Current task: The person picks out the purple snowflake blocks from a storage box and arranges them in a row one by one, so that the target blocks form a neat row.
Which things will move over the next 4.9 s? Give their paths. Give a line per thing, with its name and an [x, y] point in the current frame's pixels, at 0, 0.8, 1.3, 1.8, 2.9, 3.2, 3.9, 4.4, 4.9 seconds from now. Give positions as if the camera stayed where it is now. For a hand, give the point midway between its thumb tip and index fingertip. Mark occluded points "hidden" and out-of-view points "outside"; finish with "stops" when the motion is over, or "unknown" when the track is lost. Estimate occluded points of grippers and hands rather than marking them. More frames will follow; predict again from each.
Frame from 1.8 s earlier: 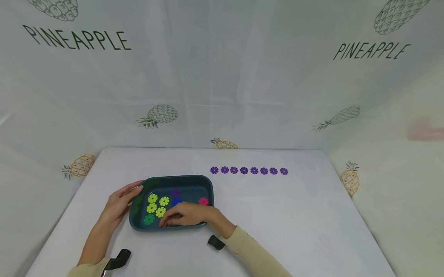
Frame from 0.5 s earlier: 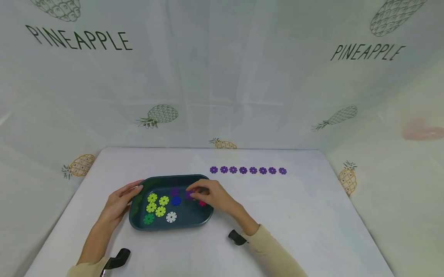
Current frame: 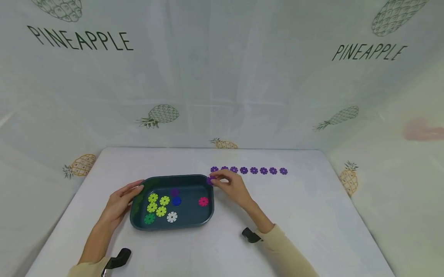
purple snowflake block: [210, 181] [253, 168] [272, 166] [290, 165] [293, 171] stops
right hand: [211, 181] [256, 170] [277, 167] [295, 166] [299, 170] [293, 168] [267, 166] [245, 165] [219, 168]

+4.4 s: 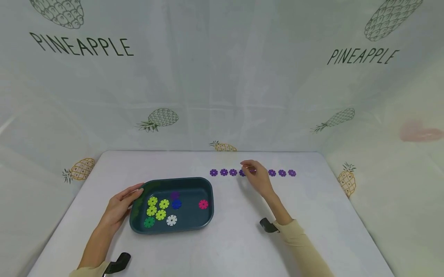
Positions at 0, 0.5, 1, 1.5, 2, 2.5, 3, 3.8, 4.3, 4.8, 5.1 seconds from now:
purple snowflake block: [176, 195] [176, 195] [176, 195] [176, 195] hidden hidden hidden [179, 200] [188, 187] [204, 178] [215, 172]
right hand: [244, 167] [218, 170] [197, 177] [181, 185] [171, 194] [172, 200] [173, 201] [174, 203] [185, 191] [203, 180] [216, 175]

